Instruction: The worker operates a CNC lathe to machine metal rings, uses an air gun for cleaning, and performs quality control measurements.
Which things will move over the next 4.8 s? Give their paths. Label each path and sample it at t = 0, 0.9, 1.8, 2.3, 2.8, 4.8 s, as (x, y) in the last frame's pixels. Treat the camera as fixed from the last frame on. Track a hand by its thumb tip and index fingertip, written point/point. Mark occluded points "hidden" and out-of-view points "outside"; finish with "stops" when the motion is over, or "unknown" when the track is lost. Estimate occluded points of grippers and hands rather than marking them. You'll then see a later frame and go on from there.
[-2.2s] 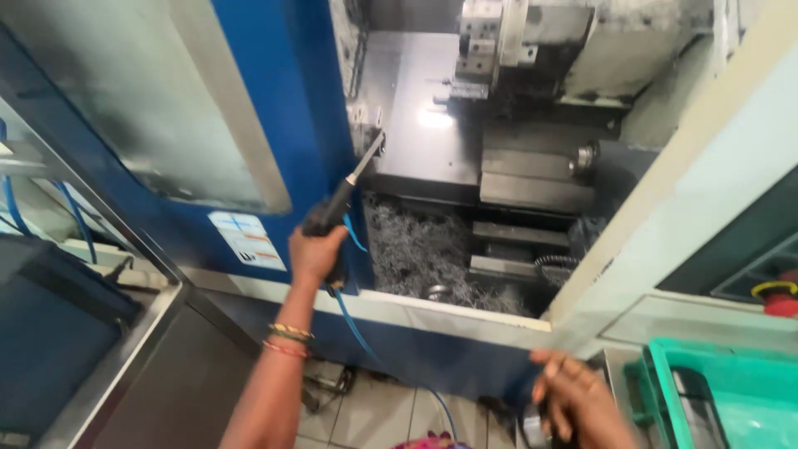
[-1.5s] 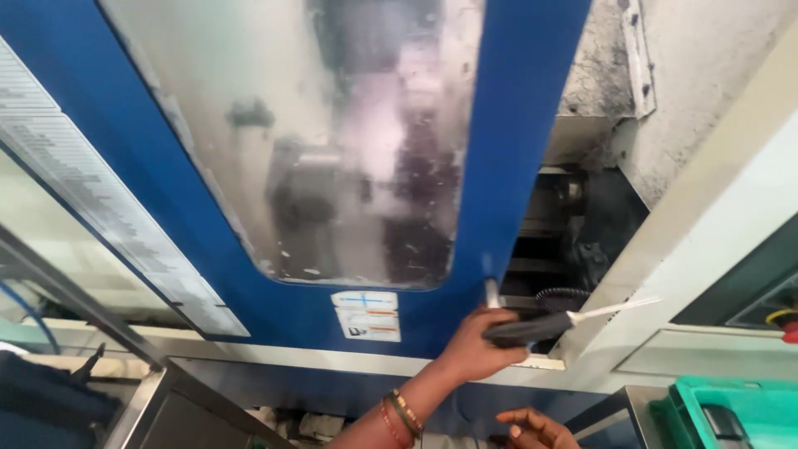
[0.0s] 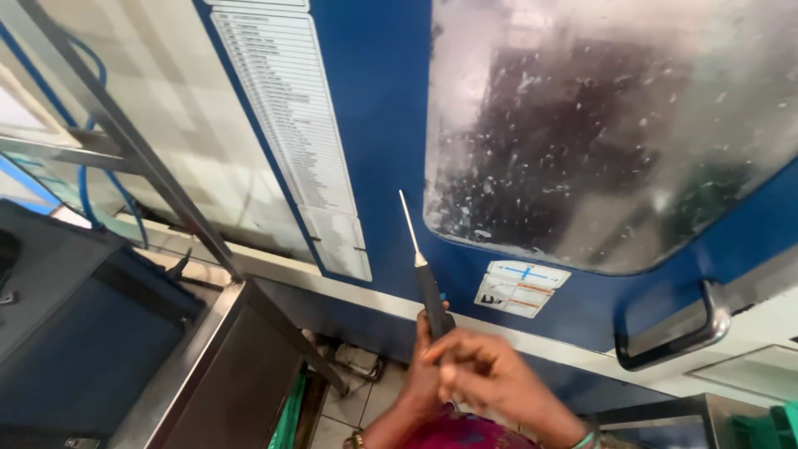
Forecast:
black air gun with blue hose: (431, 297) (554, 370) (538, 363) (545, 365) (529, 379) hidden
black metal ring: hidden (396, 302) (404, 307) (387, 312) (383, 299) outside
left hand: (468, 356)/(442, 306) (392, 280)/(400, 263) (426, 288)/(420, 280) (414, 282)/(422, 273) (382, 296)/(381, 283) outside
right hand: (447, 372)/(432, 363) (595, 407)/(582, 392) (560, 405)/(569, 395) (565, 411)/(572, 406) (543, 412)/(552, 403) (470, 411)/(467, 380)

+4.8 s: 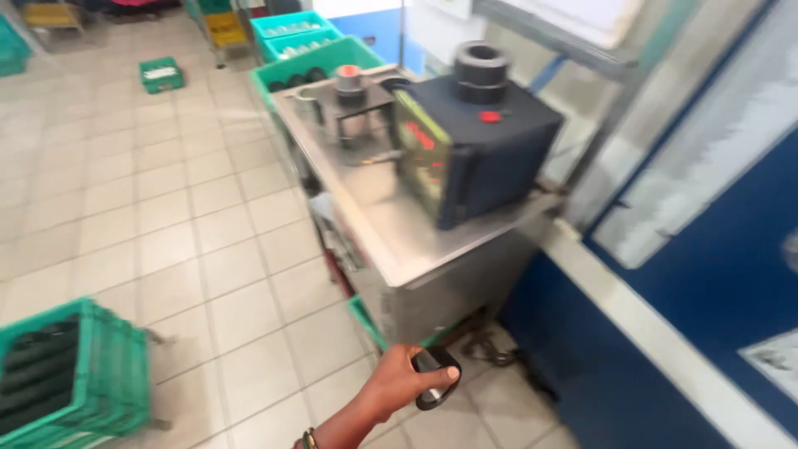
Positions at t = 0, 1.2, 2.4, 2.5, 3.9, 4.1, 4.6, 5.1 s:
black metal ring: (436, 378) (268, 153) (357, 64) (358, 67) (353, 72) (351, 69) (350, 53) (312, 23)
left hand: (455, 374)/(443, 374) (264, 138)/(276, 153) (350, 93)/(357, 100) (349, 92)/(357, 100) (348, 95)/(358, 100) (348, 95)/(357, 98) (320, 63)/(332, 26) (311, 18)/(329, 19)
right hand: (653, 431)/(663, 409) (246, 166)/(275, 127) (344, 68)/(377, 48) (344, 70)/(377, 53) (338, 85)/(368, 56) (333, 78)/(374, 52) (337, 57)/(370, 39) (341, 34)/(348, 42)

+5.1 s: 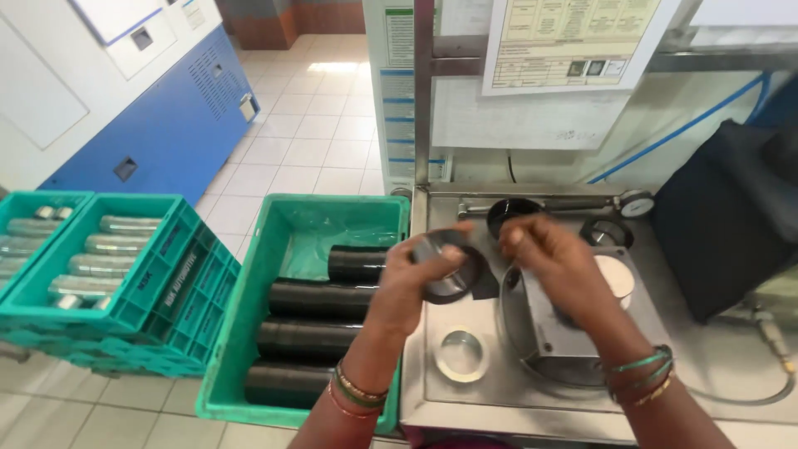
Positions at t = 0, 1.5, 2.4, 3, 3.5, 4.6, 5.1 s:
black metal ring: (445, 266) (457, 262) (399, 288) (307, 242) (335, 262) hidden hidden
small black cloth scrap: (485, 284) hidden (420, 273) (464, 263) (464, 263) hidden hidden
left hand: (462, 262)/(467, 234) (455, 275)/(445, 231) (381, 256)/(417, 273) (315, 252)/(311, 228) (340, 263)/(335, 242) outside outside
right hand: (510, 238)/(493, 237) (489, 245)/(477, 238) (429, 304)/(413, 279) (445, 245)/(448, 226) (697, 433)/(686, 426) unknown

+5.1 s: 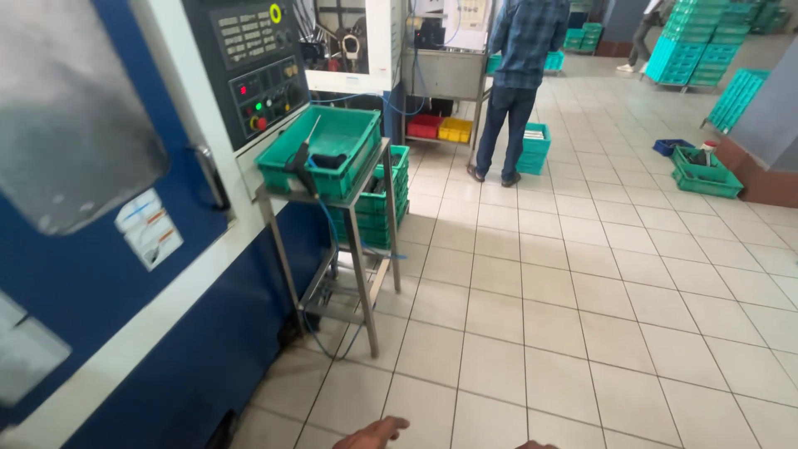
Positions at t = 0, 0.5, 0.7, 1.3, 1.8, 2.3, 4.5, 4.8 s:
black air gun with blue hose: (301, 162) (301, 162) (301, 162) (294, 155) (231, 140) (206, 135) outside outside
blue sliding lathe door with window: (81, 187) (81, 187) (81, 187) (81, 187) (40, 151) (38, 157) outside outside
black metal ring: hidden hidden hidden hidden hidden (318, 155) (298, 130) (236, 150)
left hand: (405, 445)/(402, 429) (369, 272)/(377, 270) (355, 216)/(352, 219) (308, 165)/(299, 177) (244, 161)/(235, 165) (224, 154)/(219, 159) outside outside

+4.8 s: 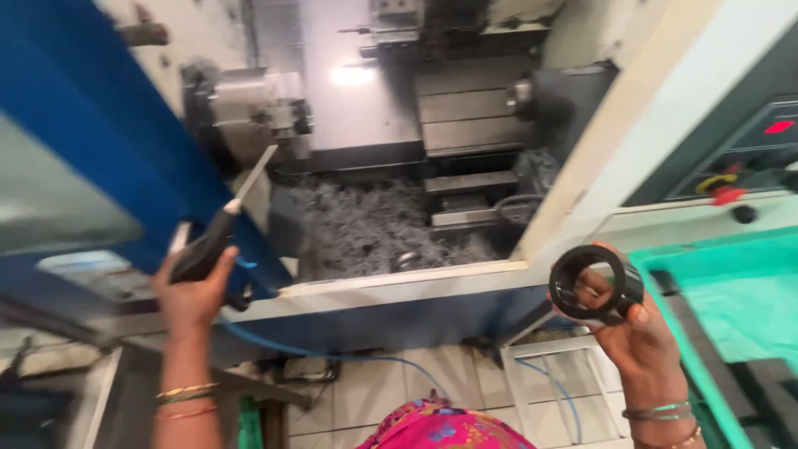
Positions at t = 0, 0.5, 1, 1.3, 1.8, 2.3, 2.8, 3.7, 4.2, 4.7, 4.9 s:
black air gun with blue hose: (208, 246) (189, 265) (327, 262) (310, 231) (314, 147) (310, 179) (332, 174) (345, 139) (357, 177) (351, 187) (343, 156)
blue sliding lathe door with window: (100, 175) (32, 168) (36, 180) stops
black metal ring: (595, 284) (472, 234) (397, 137) (365, 106) (313, 67) (306, 66) (313, 64) (391, 118) (331, 90) (322, 96) (330, 113)
black metal ring: (303, 117) (303, 117) (303, 117) (303, 117) (303, 117) (306, 122) (314, 124) (386, 170) (329, 136) (322, 139) (333, 148)
left hand: (233, 251)/(208, 244) (210, 280)/(199, 265) (323, 297)/(323, 287) (330, 249)/(322, 249) (338, 157)/(318, 170) (324, 184)/(313, 202) (355, 182)/(333, 192) (372, 153)/(346, 159) (378, 198)/(349, 193) (370, 208)/(343, 201) (366, 176)/(338, 173)
right hand: (639, 309)/(596, 249) (487, 250)/(475, 200) (413, 138)/(394, 120) (381, 87)/(355, 105) (333, 50)/(300, 70) (328, 52)/(294, 72) (334, 49)/(304, 68) (411, 99)/(382, 112) (350, 74)/(322, 95) (339, 81)/(312, 99) (344, 95)/(319, 112)

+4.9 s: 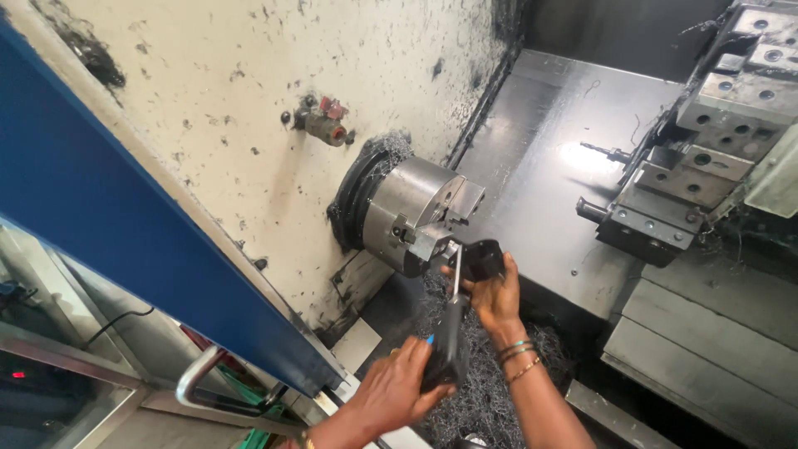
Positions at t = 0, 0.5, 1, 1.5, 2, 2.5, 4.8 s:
black air gun with blue hose: (446, 339) (417, 311) (196, 398) (218, 385) (220, 386) (213, 392) hidden
black metal ring: (481, 259) (502, 287) (482, 259) (468, 244) stops
black metal ring: (465, 288) (478, 329) (477, 296) (466, 284) (469, 288) (480, 297) (482, 298)
left hand: (452, 390)/(426, 355) (428, 342)/(411, 320) (222, 407)/(221, 385) (241, 381)/(232, 366) stops
right hand: (510, 252)/(472, 248) (531, 281)/(493, 278) (491, 269)/(486, 250) (472, 250)/(473, 238) (459, 247)/(477, 233) (458, 252)/(479, 236) (455, 254)/(480, 238)

